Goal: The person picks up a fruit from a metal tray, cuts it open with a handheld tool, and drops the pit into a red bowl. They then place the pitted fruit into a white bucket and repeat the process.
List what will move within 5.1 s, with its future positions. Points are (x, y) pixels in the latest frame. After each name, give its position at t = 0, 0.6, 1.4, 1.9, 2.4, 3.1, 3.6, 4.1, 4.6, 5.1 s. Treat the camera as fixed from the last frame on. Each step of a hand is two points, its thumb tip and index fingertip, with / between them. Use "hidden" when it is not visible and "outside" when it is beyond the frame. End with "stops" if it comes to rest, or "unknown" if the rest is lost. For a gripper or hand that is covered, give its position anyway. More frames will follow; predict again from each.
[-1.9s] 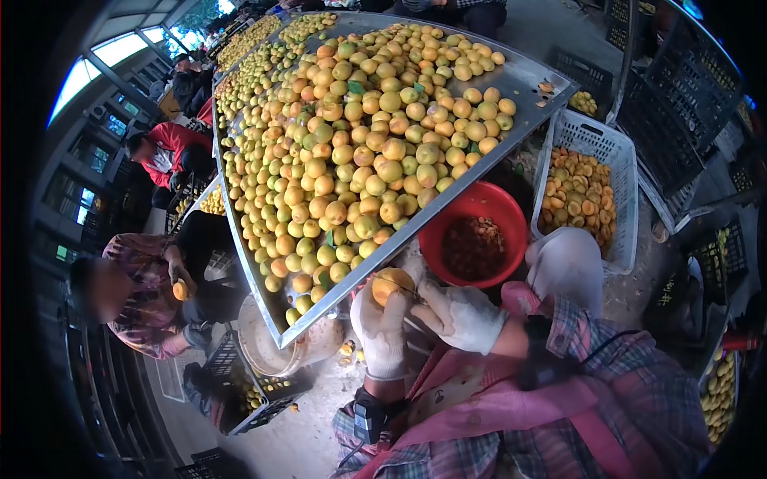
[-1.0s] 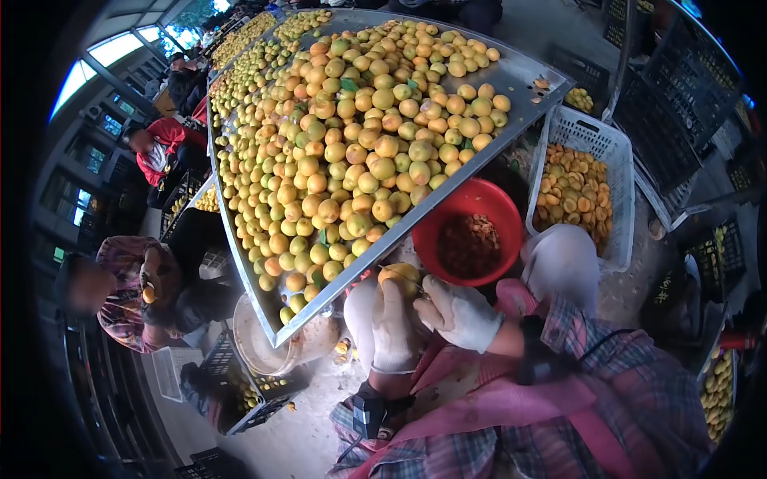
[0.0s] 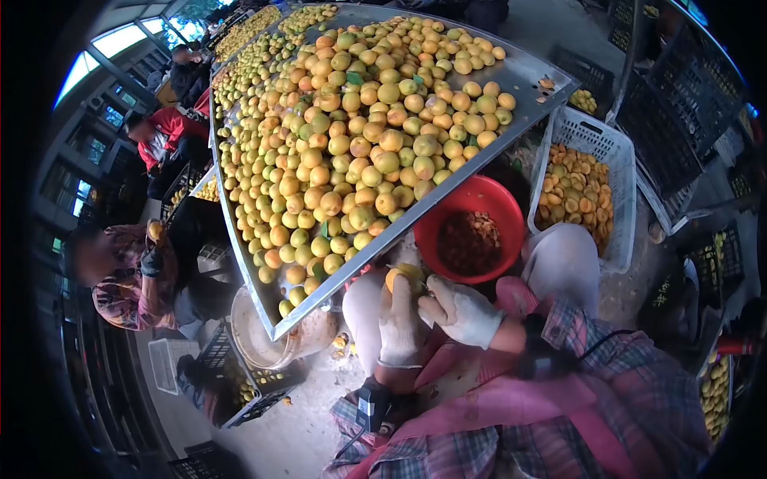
yellow-orange apricot: (404, 279) (398, 279) (400, 278) (405, 277) (406, 275) (400, 276) (407, 286) (416, 296) (422, 302) (424, 297)
red-handled curved pitting knife: hidden hidden hidden hidden (426, 285) (424, 284) (431, 290) (439, 297) (448, 305) (448, 308)
left hand: (406, 279)/(407, 268) (413, 285)/(410, 274) (401, 277)/(413, 271) (407, 278)/(416, 270) (402, 274)/(409, 262) (384, 275)/(417, 264) (414, 294)/(416, 275) (427, 295)/(424, 286) (439, 307)/(428, 289) (427, 304)/(435, 294)
right hand: (421, 305)/(428, 291) (417, 306)/(428, 291) (423, 306)/(433, 294) (427, 302)/(432, 289) (423, 306)/(427, 286) (426, 301)/(431, 284) (419, 303)/(405, 260) (433, 322)/(410, 281) (436, 324)/(413, 278) (440, 325)/(427, 268)

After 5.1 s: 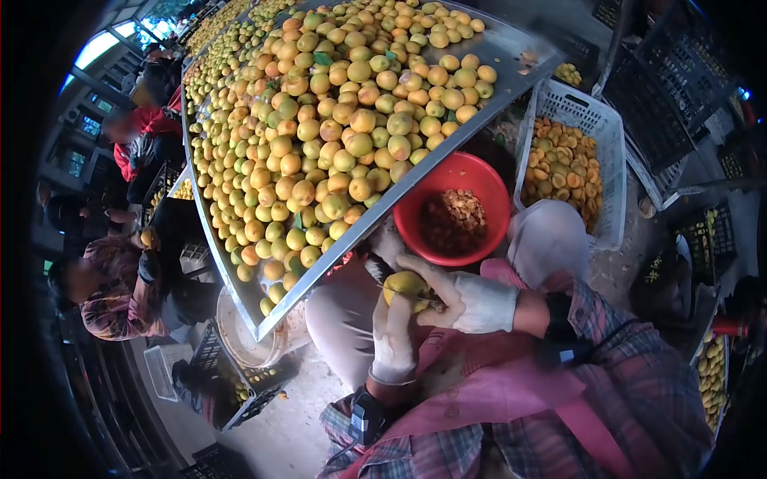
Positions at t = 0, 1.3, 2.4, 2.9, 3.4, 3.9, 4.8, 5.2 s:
yellow-orange apricot: (405, 291) (378, 287) (402, 294) (403, 300) (412, 303) (420, 314) (408, 295) (423, 305)
red-handled curved pitting knife: (431, 301) (436, 300) (436, 306) (438, 312) (443, 312) (450, 319) (489, 236) (500, 241)
left hand: (408, 299)/(417, 287) (339, 295)/(385, 274) (399, 312)/(399, 274) (417, 323)/(393, 277) (428, 311)/(408, 284) (435, 320)/(418, 294) (406, 311)/(407, 268) (449, 323)/(426, 283)
right hand: (424, 320)/(406, 259) (423, 319)/(412, 248) (418, 322)/(410, 258) (420, 330)/(411, 260) (422, 322)/(407, 262) (428, 342)/(402, 290) (457, 256)/(459, 265) (446, 251)/(454, 263)

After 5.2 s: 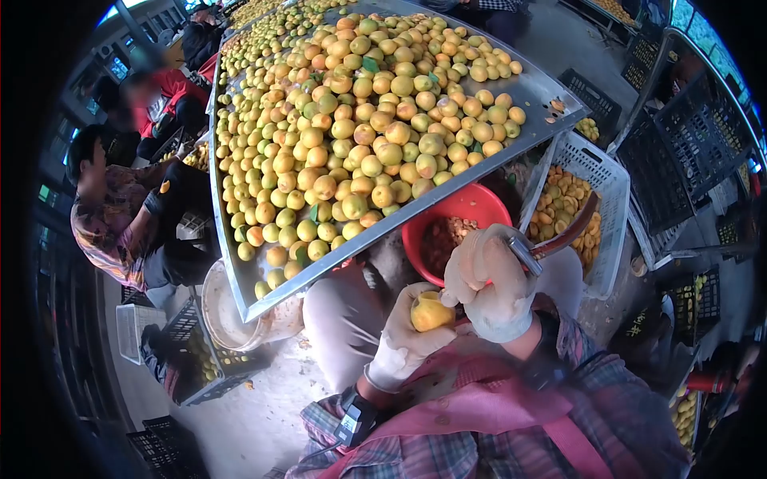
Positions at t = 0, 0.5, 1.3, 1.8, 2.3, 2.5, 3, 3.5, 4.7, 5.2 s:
yellow-orange apricot: (431, 313) (434, 324) (431, 336) (432, 336) (430, 346) (438, 333) (428, 329) (435, 334) (432, 343) (428, 353)
red-handled curved pitting knife: (526, 256) (505, 265) (481, 279) (453, 289) (463, 335) (518, 263) (513, 266) (514, 248) (506, 277) (461, 325)
left hand: (454, 332)/(436, 293) (464, 354)/(443, 301) (416, 312)/(443, 314) (419, 311)/(438, 316) (445, 349)/(444, 319) (435, 319)/(450, 306) (385, 311)/(443, 305) (414, 312)/(446, 317) (410, 313)/(445, 308) (434, 341)/(441, 323)
right hand: (479, 258)/(482, 269) (464, 263)/(469, 284) (434, 275)/(445, 293) (400, 306)/(418, 307) (418, 339)/(433, 336) (483, 260)/(484, 297) (488, 250)/(480, 292) (495, 226)/(489, 277) (476, 268)/(472, 309) (399, 333)/(418, 334)

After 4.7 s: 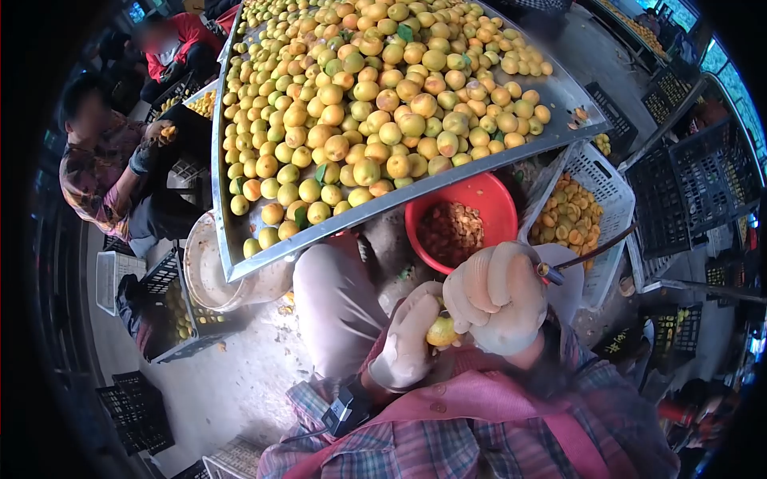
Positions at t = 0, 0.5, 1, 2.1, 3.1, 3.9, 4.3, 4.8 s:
yellow-orange apricot: (442, 331) (435, 340) (440, 317) (437, 321) (429, 316) (410, 291) (400, 278) (424, 290)
red-handled curved pitting knife: (549, 272) (486, 315) (531, 265) (559, 298) (514, 288) (466, 343) (490, 270) (456, 286)
left hand: (425, 295)/(459, 295) (443, 329)/(452, 310) (426, 298)/(453, 297) (447, 346)/(453, 292) (424, 293)/(443, 282) (420, 285)/(442, 290) (401, 288)/(398, 249) (457, 320)/(423, 258)
right hand: (522, 257)/(505, 300) (417, 317)/(436, 320) (488, 247)/(488, 290) (542, 274)/(509, 320) (462, 274)/(477, 306) (451, 300)/(461, 323) (487, 255)/(467, 254) (428, 294)/(418, 277)

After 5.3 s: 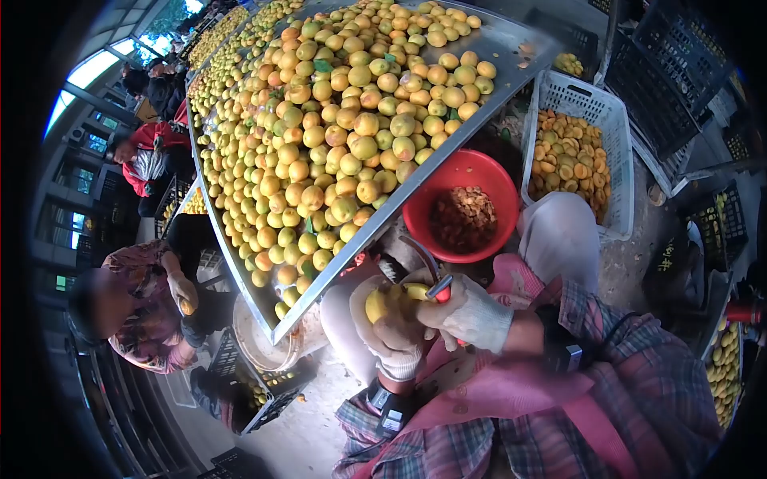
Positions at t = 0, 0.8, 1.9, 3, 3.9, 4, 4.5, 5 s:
yellow-orange apricot: (393, 302) (429, 281) (410, 283) (434, 301) (439, 302) (442, 303) (457, 315) (464, 316)
red-handled curved pitting knife: (441, 290) (530, 230) (574, 192) (502, 219) (488, 240) (486, 225) (484, 222) (486, 218)
left hand: (403, 322)/(383, 282) (405, 278)/(418, 251) (402, 285)/(404, 259) (446, 316)/(438, 274) (464, 302)/(445, 284) (470, 306)/(451, 287) (484, 327)/(474, 295) (492, 334)/(483, 296)
right hand: (412, 311)/(401, 295) (519, 205)/(504, 214) (574, 150)/(566, 158) (450, 217)/(430, 214) (451, 230)/(429, 245) (455, 214)/(430, 230) (461, 210)/(432, 235) (467, 202)/(446, 220)

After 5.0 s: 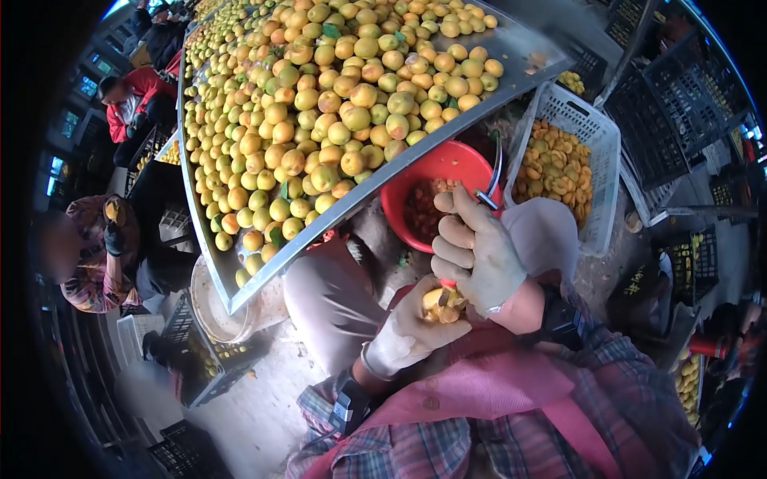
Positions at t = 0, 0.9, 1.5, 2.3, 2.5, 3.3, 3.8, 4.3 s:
yellow-orange apricot: (443, 305) (410, 236) (417, 231) hidden hidden hidden hidden hidden
red-handled curved pitting knife: (484, 206) (433, 216) (446, 215) (495, 129) (446, 106) (426, 64) (427, 53) (401, 180)
yellow-orange apricot: hidden hidden hidden hidden hidden (416, 67) (409, 55) (370, 189)
left hand: (472, 328)/(465, 287) (432, 247)/(417, 229) (416, 226)/(428, 220) (405, 237)/(414, 228) (393, 238)/(402, 231) (390, 225)/(397, 217) (388, 225)/(395, 218) (365, 222)/(361, 196)
right hand: (466, 186)/(442, 201) (432, 229)/(424, 221) (430, 235)/(423, 229) (473, 133)/(468, 124) (429, 117)/(429, 109) (414, 71)/(422, 68) (406, 65)/(410, 56) (381, 202)/(367, 191)

